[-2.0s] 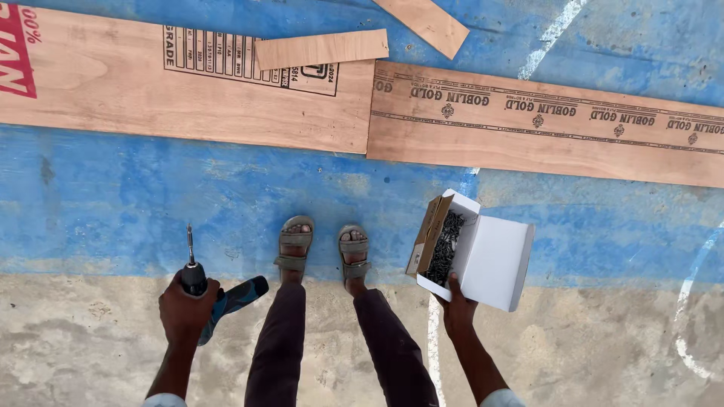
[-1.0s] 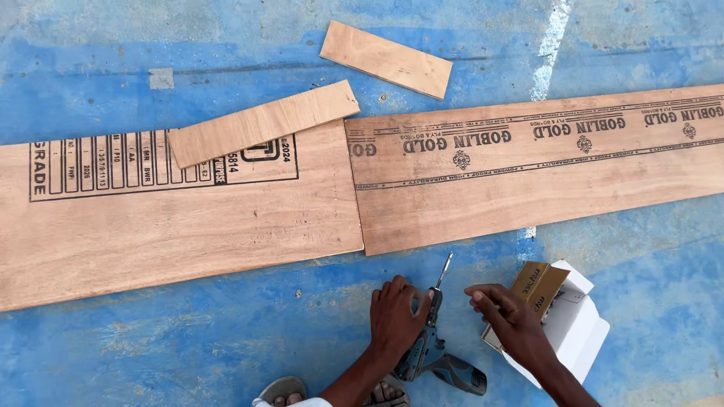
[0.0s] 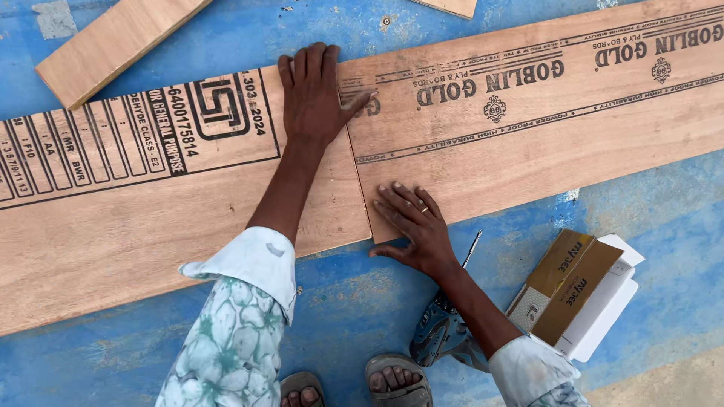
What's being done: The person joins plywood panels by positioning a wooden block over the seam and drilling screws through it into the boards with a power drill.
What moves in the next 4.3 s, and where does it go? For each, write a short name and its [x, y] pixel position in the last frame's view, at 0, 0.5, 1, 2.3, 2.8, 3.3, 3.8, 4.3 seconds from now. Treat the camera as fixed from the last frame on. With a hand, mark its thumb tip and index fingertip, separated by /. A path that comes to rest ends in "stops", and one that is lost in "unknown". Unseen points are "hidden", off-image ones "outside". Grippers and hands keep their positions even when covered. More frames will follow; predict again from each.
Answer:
short plywood block: [450, 6] hidden hidden outside [356, 147] [347, 242] [367, 221] [358, 219]
Goblin Gold plywood panel: [543, 111] [508, 117] [532, 112] stops
left hand: [370, 99]/[338, 44] [370, 84]/[330, 53] [375, 96]/[318, 26] [379, 167]/[342, 126] [398, 219]/[393, 215] [294, 266]/[255, 207] [299, 265]/[273, 214] [282, 243]/[256, 216]
right hand: [371, 252]/[373, 202] [369, 246]/[373, 203] [366, 251]/[374, 202] [408, 13]/outside [417, 176]/[404, 95] [435, 228]/[444, 174] [545, 320]/[559, 290] [566, 312]/[569, 297]

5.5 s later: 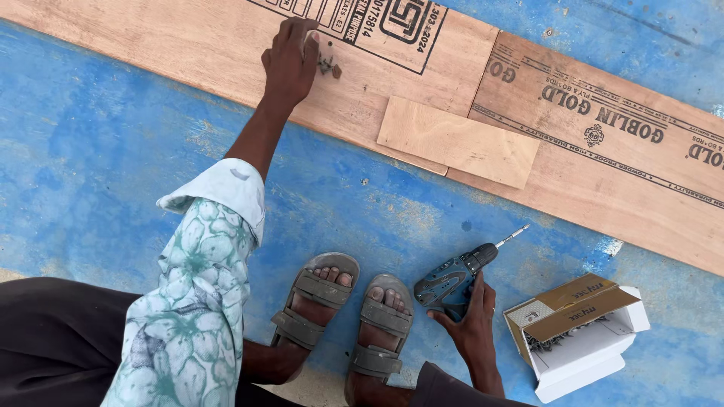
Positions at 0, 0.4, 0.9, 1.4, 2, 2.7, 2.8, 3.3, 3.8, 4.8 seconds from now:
blue cordless drill: [452, 280] [517, 303] [542, 323] [524, 316] [526, 324] [516, 313] [518, 317] [507, 324] [485, 323] [477, 320]
handful of black screws: [325, 66] [305, 52] stops
left hand: [312, 44]/[311, 32] [319, 75]/[318, 62] [301, 53]/[297, 44] [471, 165]/[486, 166] [311, 75]/[306, 63] [450, 173]/[459, 176] [459, 178]/[473, 183] [465, 181]/[476, 186] [472, 182]/[483, 189] [329, 69]/[317, 69]
right hand: [429, 317]/[480, 271] [492, 326]/[530, 315] [508, 321]/[531, 294] [498, 313]/[509, 290] [499, 328]/[518, 307] [492, 314]/[505, 293] [491, 317]/[502, 295] [482, 315]/[514, 313] [464, 313]/[494, 314] [458, 310]/[488, 311]

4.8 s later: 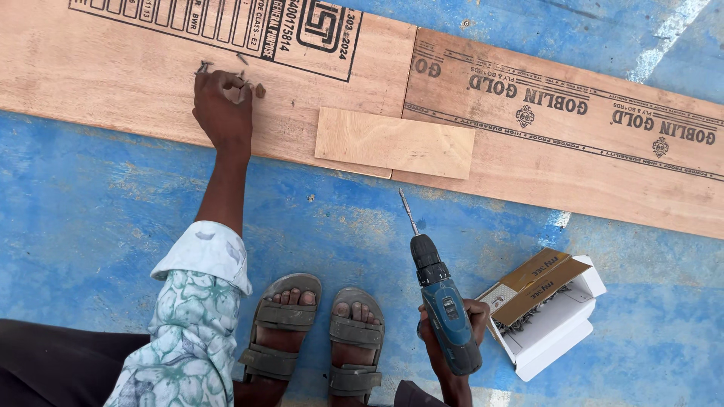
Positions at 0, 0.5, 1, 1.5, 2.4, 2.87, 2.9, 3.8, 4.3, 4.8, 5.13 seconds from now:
blue cordless drill: [446, 313] [436, 312] [449, 314] [474, 304] [552, 202] [546, 156] [547, 156] [550, 131] [537, 144] [533, 140] [527, 149]
black screw: hidden [375, 180] [401, 180] [437, 171] [450, 152] [450, 137] [451, 138] [459, 106] [452, 116] stops
left hand: [253, 82]/[240, 85] [367, 161]/[377, 161] [393, 177]/[408, 175] [416, 183]/[415, 175] [399, 174]/[415, 144] [402, 169]/[417, 139] [402, 168]/[417, 139] [405, 163]/[420, 135] [404, 161]/[415, 137] [405, 157]/[415, 134] [407, 162]/[416, 139]
right hand: [425, 308]/[453, 303] [412, 313]/[443, 303] [426, 307]/[456, 302] [445, 302]/[482, 276] [528, 224]/[530, 192] [516, 181]/[521, 133] [515, 180]/[521, 132] [540, 163]/[522, 103] [532, 177]/[513, 112] [538, 174]/[507, 114] [530, 180]/[507, 116]

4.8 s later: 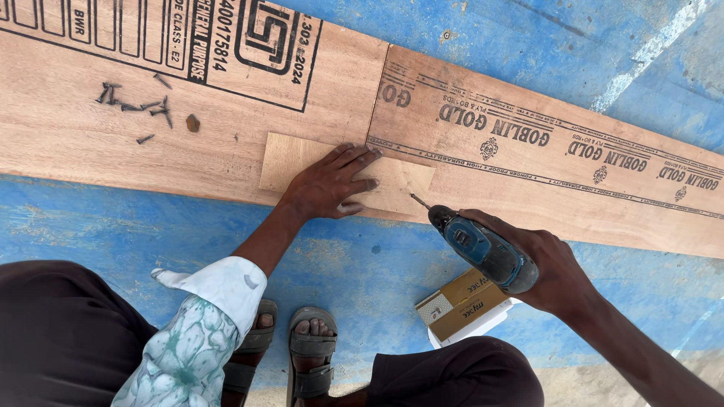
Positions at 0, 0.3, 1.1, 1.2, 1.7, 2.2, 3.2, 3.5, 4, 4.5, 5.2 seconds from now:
blue cordless drill: [486, 249] [479, 260] [499, 256] [497, 259] [459, 267] [487, 274] [463, 262] [483, 263] [483, 262] [496, 272] [483, 272]
black screw: [413, 196] [412, 203] [414, 201] [412, 204] [413, 194] [414, 214] [399, 194] [412, 199] [407, 202] [415, 200] [417, 208]
left hand: [364, 218]/[376, 190] [366, 222]/[377, 194] [364, 221]/[378, 193] [362, 221]/[376, 194] [361, 225]/[375, 197] [362, 226]/[379, 201] [359, 210]/[376, 181] [407, 243]/[417, 183] [531, 288]/[525, 257] [536, 318]/[531, 283] [509, 306]/[496, 269]
right hand: [485, 282]/[467, 215] [477, 290]/[466, 218] [468, 276]/[479, 221] [468, 276]/[476, 224] [459, 287]/[457, 220] [463, 291]/[471, 235] [478, 290]/[444, 217] [469, 299]/[463, 223] [470, 296]/[475, 273] [477, 292]/[487, 260] [478, 278]/[481, 260]

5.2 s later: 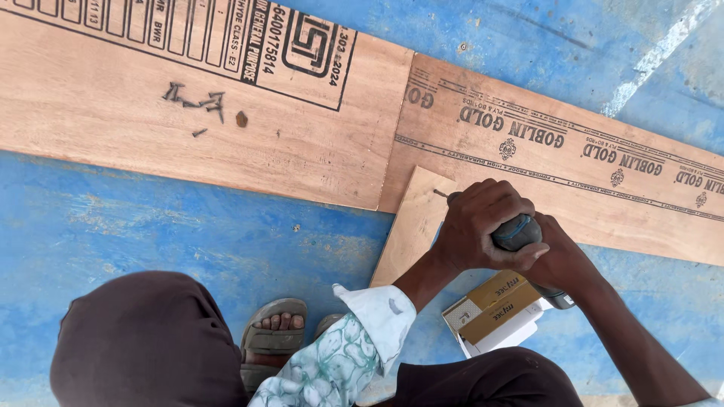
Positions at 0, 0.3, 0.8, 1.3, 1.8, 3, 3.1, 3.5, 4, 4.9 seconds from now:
blue cordless drill: [509, 230] [515, 241] [498, 259] [506, 238] [501, 241] [506, 231] [506, 234] [500, 241] [456, 335] [461, 304]
short plywood block: [409, 232] [415, 221] [396, 219] [398, 216] [388, 201] [370, 172] stops
left hand: [540, 248]/[524, 215] [425, 293]/[404, 247] [372, 286]/[385, 241] [363, 288]/[376, 230] [330, 261]/[357, 196] [216, 121]/[210, 116] [179, 109]/[176, 108] [184, 78]/[181, 75] [368, 220]/[381, 214] [339, 218]/[327, 165]
right hand: [502, 243]/[504, 226] [481, 259]/[485, 236] [475, 276]/[487, 259] [483, 262]/[492, 246] [482, 265]/[490, 248] [483, 254]/[493, 241] [482, 255]/[491, 244] [478, 263]/[491, 242] [428, 336]/[460, 298] [436, 314]/[459, 271]

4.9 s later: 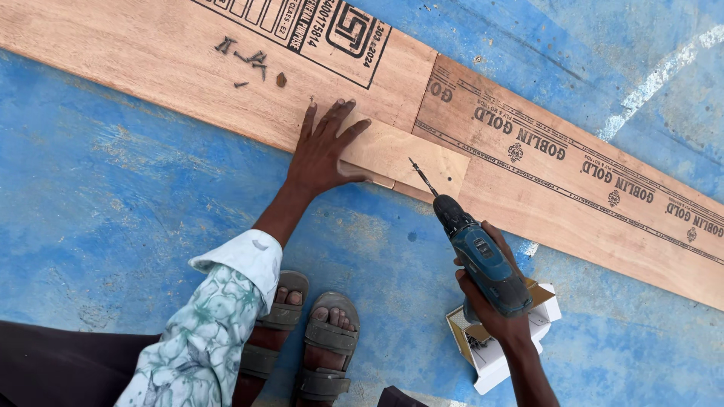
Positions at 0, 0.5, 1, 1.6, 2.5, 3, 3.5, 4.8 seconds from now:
blue cordless drill: [486, 262] [505, 217] [499, 183] [492, 174] [487, 180] [494, 188] [513, 182] [449, 306]
black screw: [414, 165] [423, 163] [422, 151] [422, 146] [420, 159] [416, 163] [419, 165] [421, 175]
left hand: [365, 182]/[365, 123] [347, 168]/[361, 114] [574, 179]/[548, 153] [568, 179]/[543, 154] [558, 172]/[534, 141] [541, 172]/[526, 152] [561, 163]/[537, 136] [390, 168]/[399, 169]
right hand: [459, 275]/[486, 226] [483, 238]/[488, 184] [504, 226]/[494, 190] [487, 215]/[476, 183] [488, 228]/[488, 212] [497, 237]/[500, 214] [493, 227]/[501, 201] [422, 308]/[462, 272]

